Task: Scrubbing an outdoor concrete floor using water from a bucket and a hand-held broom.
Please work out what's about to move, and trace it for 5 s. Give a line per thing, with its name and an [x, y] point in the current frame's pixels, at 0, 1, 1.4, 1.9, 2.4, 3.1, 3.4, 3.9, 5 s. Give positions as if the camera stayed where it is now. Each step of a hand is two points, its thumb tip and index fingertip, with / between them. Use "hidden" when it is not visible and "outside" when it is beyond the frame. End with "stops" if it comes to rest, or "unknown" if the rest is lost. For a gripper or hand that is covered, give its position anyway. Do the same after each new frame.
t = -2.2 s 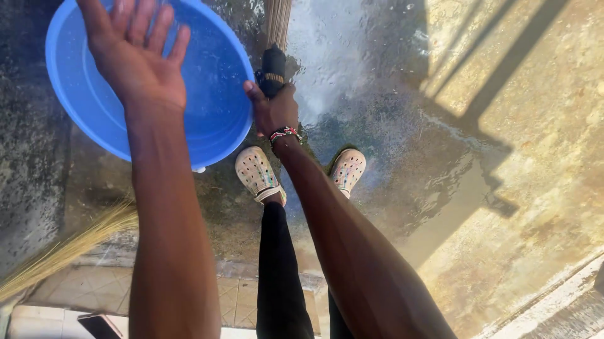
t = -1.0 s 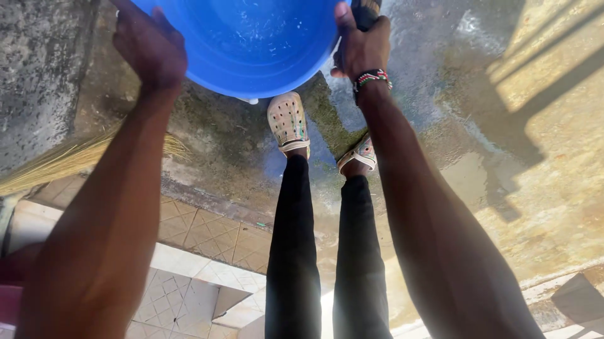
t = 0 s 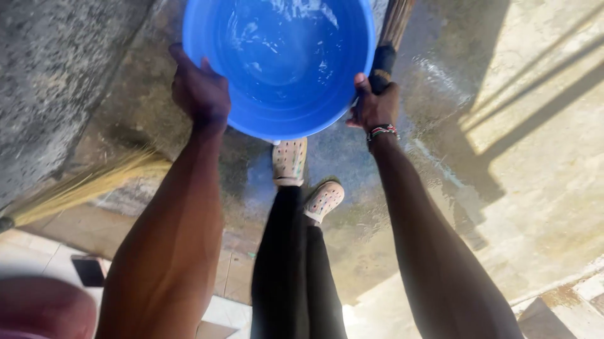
blue plastic bucket: [279, 55] [274, 134] [287, 186] [285, 201] [288, 204] [285, 201] [282, 197] [250, 187] [193, 131]
short stick broom with black-wrapped handle: [393, 34] [367, 138] [396, 162] [380, 173] [386, 155] [388, 159] [375, 171] [364, 160] [313, 99]
left hand: [204, 58]/[183, 44] [215, 112]/[208, 112] [229, 180]/[227, 180] [235, 185]/[227, 188] [277, 195]/[272, 194] [287, 146]/[283, 124] [242, 177]/[228, 169] [192, 169]/[190, 180] [254, 184]/[250, 179]
right hand: [357, 69]/[377, 84] [367, 121]/[369, 124] [352, 205]/[361, 196] [336, 221]/[341, 220] [351, 189]/[355, 192] [350, 197]/[350, 201] [341, 215]/[340, 212] [326, 195]/[327, 196] [295, 135]/[319, 134]

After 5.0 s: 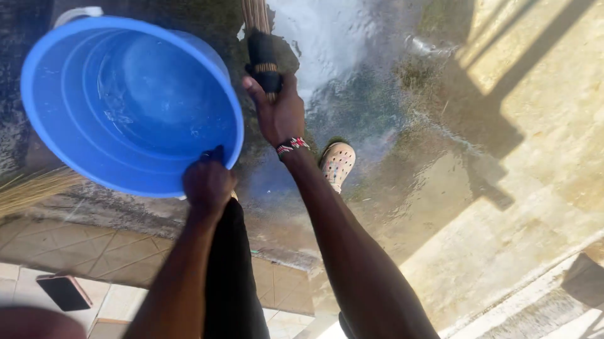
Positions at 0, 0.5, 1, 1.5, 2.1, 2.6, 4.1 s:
blue plastic bucket: [134, 105] [127, 109] [149, 125] [139, 114] stops
short stick broom with black-wrapped handle: [260, 30] [375, 42] [392, 65] [439, 126] [495, 143] [491, 203] [288, 74]
left hand: [225, 163]/[220, 158] [220, 168]/[210, 169] [239, 177]/[231, 167] [213, 122]/[198, 111] [142, 61]/[152, 61] [123, 74]/[127, 30] [258, 69]/[246, 62]
right hand: [246, 80]/[281, 81] [376, 144]/[379, 144] [393, 152]/[401, 141] [422, 223]/[432, 190] [460, 232]/[456, 201] [457, 265]/[450, 228] [306, 132]/[319, 113]

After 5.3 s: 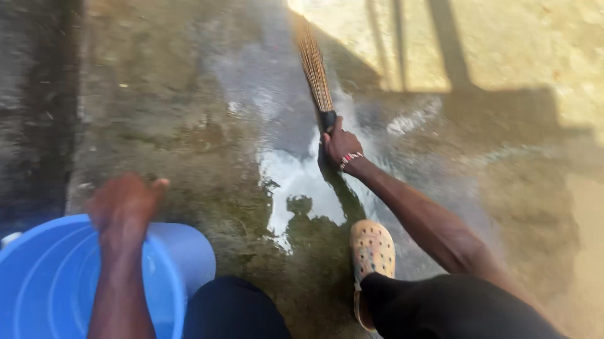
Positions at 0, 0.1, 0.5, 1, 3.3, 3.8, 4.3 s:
short stick broom with black-wrapped handle: [315, 75] [272, 89] [252, 107] [198, 154] [352, 94] [441, 116] [372, 114]
left hand: [158, 178]/[134, 186] [160, 170]/[135, 179] [160, 160]/[142, 159] [158, 162]/[134, 154] unknown
right hand: [321, 139]/[332, 118] [311, 150]/[318, 127] [289, 166]/[291, 143] [270, 182]/[266, 156] [359, 170]/[366, 164] [393, 176]/[395, 180] [358, 198]/[362, 192]

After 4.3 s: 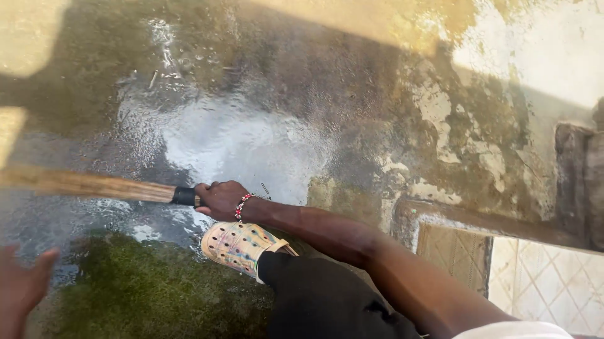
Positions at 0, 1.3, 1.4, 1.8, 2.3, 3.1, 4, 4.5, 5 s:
short stick broom with black-wrapped handle: [104, 186] [161, 180] [167, 149] [124, 209] [56, 195] [201, 129] [247, 104] [213, 91] [218, 67]
right hand: [200, 206]/[207, 190] [259, 183]/[269, 166] [260, 167]/[271, 150] [221, 189]/[228, 168] [151, 193]/[163, 173] [282, 181]/[296, 171] [310, 152]/[326, 144] [273, 142]/[287, 129] [251, 131]/[268, 118]

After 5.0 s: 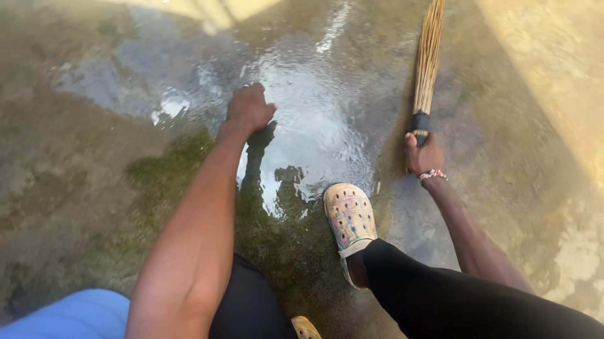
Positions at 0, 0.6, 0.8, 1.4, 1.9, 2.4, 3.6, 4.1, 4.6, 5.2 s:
short stick broom with black-wrapped handle: [427, 71] [343, 63] [273, 89] [254, 123] [355, 75] [300, 85] [259, 107] [242, 166] stops
left hand: [276, 106]/[261, 91] [260, 106]/[242, 92] [264, 108]/[248, 97] [247, 86]/[228, 77] [330, 91]/[323, 89] [266, 130]/[261, 132] [190, 136]/[185, 137] [173, 240]/[182, 240] [121, 221]/[126, 212] [178, 251]/[190, 252]
right hand: [402, 137]/[420, 138] [355, 139]/[373, 132] [340, 151]/[354, 138] [302, 165]/[312, 146] [369, 145]/[390, 139] [332, 134]/[347, 126] [288, 137]/[304, 127] [281, 178]/[297, 166] [276, 187]/[293, 181] [278, 185]/[294, 182]

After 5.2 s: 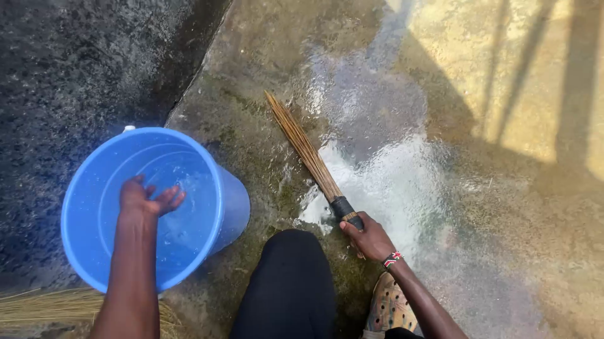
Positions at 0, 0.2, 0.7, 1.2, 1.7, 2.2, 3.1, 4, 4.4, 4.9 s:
short stick broom with black-wrapped handle: [309, 156] [310, 152] [317, 150] [342, 149] [351, 142] [375, 140] [316, 175] [402, 116] [425, 108] [452, 99]
left hand: [141, 174]/[152, 179] [161, 177]/[171, 174] outside [145, 170]/[150, 168] [152, 98]/[174, 99] [153, 118]/[159, 117] [237, 77]/[226, 60] [317, 137]/[307, 132] [317, 138]/[307, 137] [322, 142]/[313, 142]
right hand: [341, 222]/[350, 223] [339, 221]/[349, 223] [344, 220]/[351, 224] [360, 219]/[364, 222] [365, 218]/[368, 222] [386, 223]/[387, 228] [380, 274]/[385, 250] [406, 175]/[422, 184] [433, 158]/[452, 169] [453, 170]/[465, 138]

